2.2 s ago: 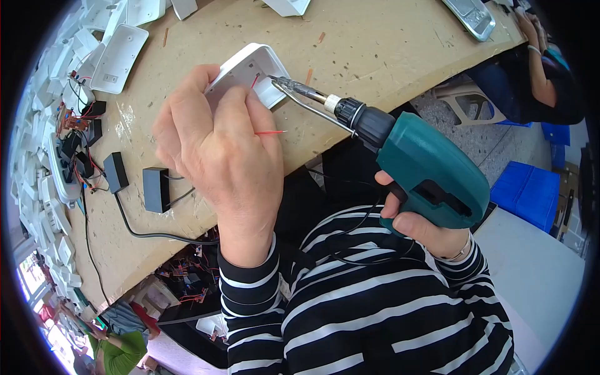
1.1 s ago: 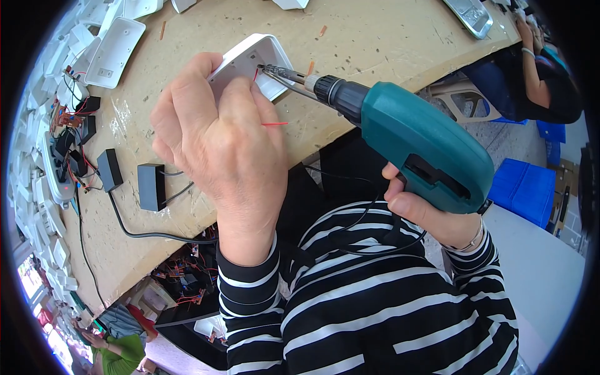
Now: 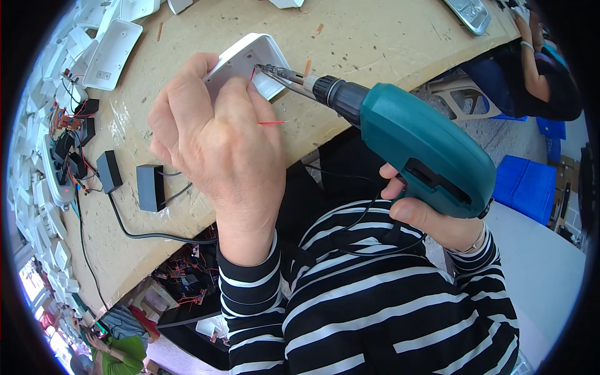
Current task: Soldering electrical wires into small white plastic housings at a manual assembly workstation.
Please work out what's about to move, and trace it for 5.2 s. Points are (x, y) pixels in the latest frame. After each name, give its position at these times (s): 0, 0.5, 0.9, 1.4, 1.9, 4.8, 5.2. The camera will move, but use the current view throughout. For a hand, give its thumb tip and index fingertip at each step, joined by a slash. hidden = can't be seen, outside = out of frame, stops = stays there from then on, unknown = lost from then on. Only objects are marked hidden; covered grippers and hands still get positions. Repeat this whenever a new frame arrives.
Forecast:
green soldering gun: (419, 144) (419, 145) (423, 146) (472, 168) (481, 166) (418, 138) (416, 140)
white plastic housing: (247, 69) (247, 70) (247, 70) (248, 70) (241, 82) hidden hidden
right hand: (384, 211)/(390, 151) (383, 210)/(391, 151) (391, 216)/(397, 154) (418, 247)/(423, 162) (438, 247)/(433, 160) (389, 198)/(396, 124) (386, 201)/(396, 122)

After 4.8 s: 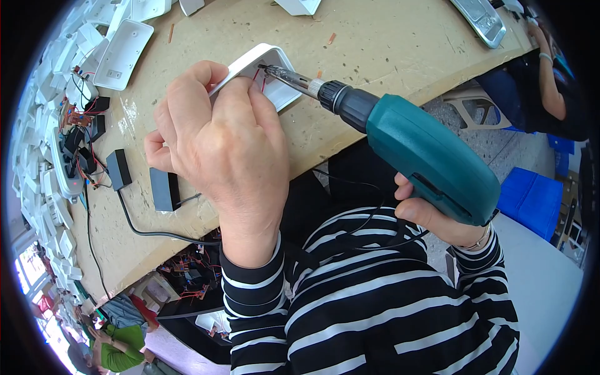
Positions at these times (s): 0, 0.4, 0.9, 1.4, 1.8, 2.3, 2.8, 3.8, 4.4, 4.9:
green soldering gun: (425, 155) (422, 158) (422, 158) (429, 161) (424, 157) (423, 158) (424, 160) (431, 168) (420, 155) (424, 153)

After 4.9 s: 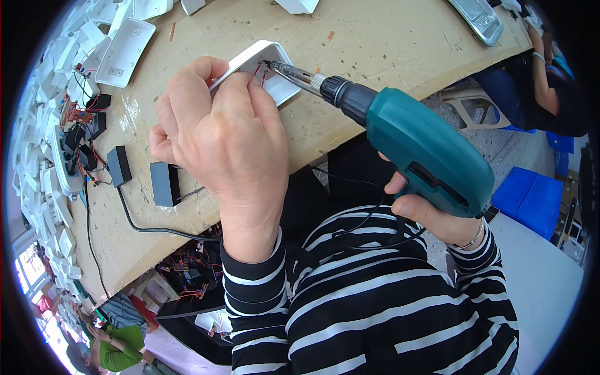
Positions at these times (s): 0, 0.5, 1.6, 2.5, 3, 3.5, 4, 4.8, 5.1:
green soldering gun: (423, 148) (441, 169) (425, 154) (424, 155) (425, 154) (419, 152) (440, 165) (481, 135) (478, 145)
white plastic housing: (254, 76) (253, 76) (252, 75) (253, 75) (253, 75) (252, 75) (251, 74) (282, 64) (265, 76)
black module with red wires: (165, 184) (165, 184) (164, 184) (165, 183) (165, 183) (164, 183) (162, 183) (177, 174) (166, 184)
right hand: (385, 205)/(398, 132) (399, 222)/(416, 148) (383, 208)/(398, 136) (387, 208)/(401, 136) (385, 208)/(400, 137) (382, 204)/(396, 134) (400, 218)/(411, 148) (448, 186)/(447, 115) (443, 199)/(438, 118)

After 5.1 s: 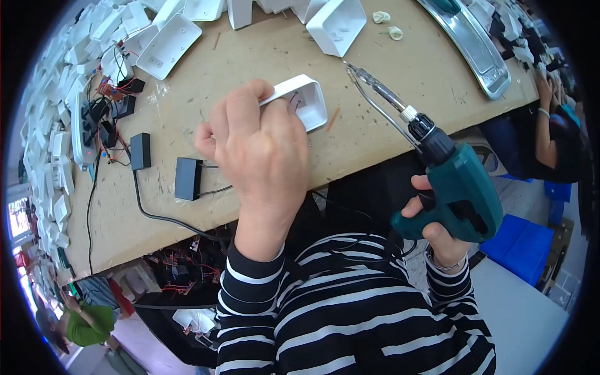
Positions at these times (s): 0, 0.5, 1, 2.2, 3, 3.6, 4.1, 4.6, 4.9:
green soldering gun: (462, 189) (459, 180) (476, 147) (497, 159) (490, 164) (488, 175) (484, 175) (481, 175) (479, 171)
white plastic housing: (294, 104) (276, 111) (151, 105) hidden hidden hidden hidden hidden hidden
black module with red wires: (188, 178) (178, 183) (171, 211) hidden hidden hidden hidden hidden hidden
white plastic housing: (169, 46) (169, 46) (169, 46) (169, 46) (208, 94) (238, 131) stops
black module with red wires: (141, 151) (141, 151) (141, 151) (141, 151) (141, 151) (141, 151) (141, 151) (139, 135) (138, 135)
left hand: (285, 114)/(284, 111) (287, 130)/(266, 93) (201, 130)/(115, 105) (116, 173)/(111, 160) (185, 110)/(180, 85) (235, 159)/(193, 126) (121, 156)/(118, 146) (99, 145)/(97, 143) (88, 151)/(86, 149)
right hand: (426, 231)/(433, 163) (430, 219)/(436, 158) (451, 181)/(453, 130) (476, 193)/(479, 133) (469, 196)/(473, 144) (465, 212)/(472, 153) unknown

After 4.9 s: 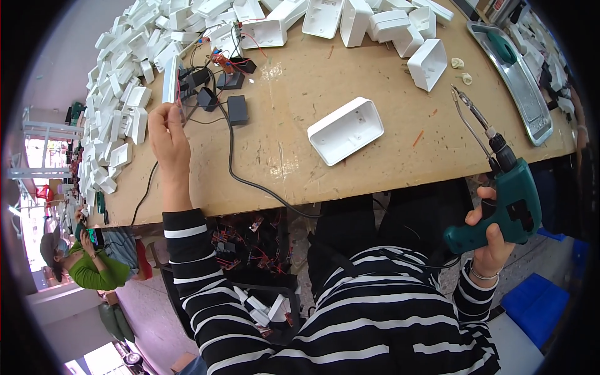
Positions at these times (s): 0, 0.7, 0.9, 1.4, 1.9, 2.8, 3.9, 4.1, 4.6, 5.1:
green soldering gun: (516, 196) (514, 194) (515, 194) (468, 137) (428, 126) (469, 158) (455, 233) (455, 227) (451, 215) (450, 212)
white plastic housing: (346, 131) (346, 131) (346, 131) (346, 131) (346, 131) (346, 131) (361, 124) stops
black module with red wires: (237, 110) (234, 110) (235, 111) (274, 142) (356, 151) (354, 147) (354, 125) stops
left hand: (180, 108)/(178, 106) (194, 75)/(183, 70) (165, 81)/(162, 76) (294, 131)/(306, 120) (358, 158)/(363, 148) (352, 156)/(355, 153) (356, 136)/(352, 135) (356, 136)/(353, 135) (357, 136)/(354, 134) (357, 134)/(353, 127)
right hand: (492, 225)/(503, 179) (489, 224)/(500, 178) (491, 223)/(501, 176) (466, 165)/(441, 123) (427, 144)/(402, 116) (459, 195)/(438, 146) (417, 266)/(441, 215) (415, 265)/(438, 214) (414, 250)/(436, 202) (415, 245)/(435, 202)

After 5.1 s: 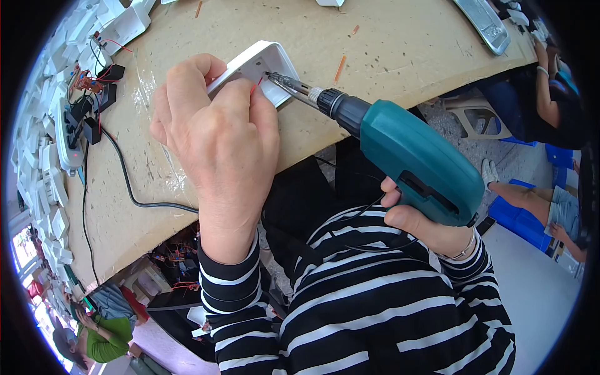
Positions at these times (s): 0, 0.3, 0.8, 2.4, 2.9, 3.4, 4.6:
green soldering gun: (416, 157) (414, 159) (418, 158) (443, 173) (446, 175) (421, 158) (459, 165)
right hand: (380, 215)/(391, 147) (379, 216)/(391, 146) (380, 218)/(393, 148) (398, 236)/(406, 163) (404, 246)/(407, 160) (388, 216)/(390, 158) (419, 232)/(422, 144)

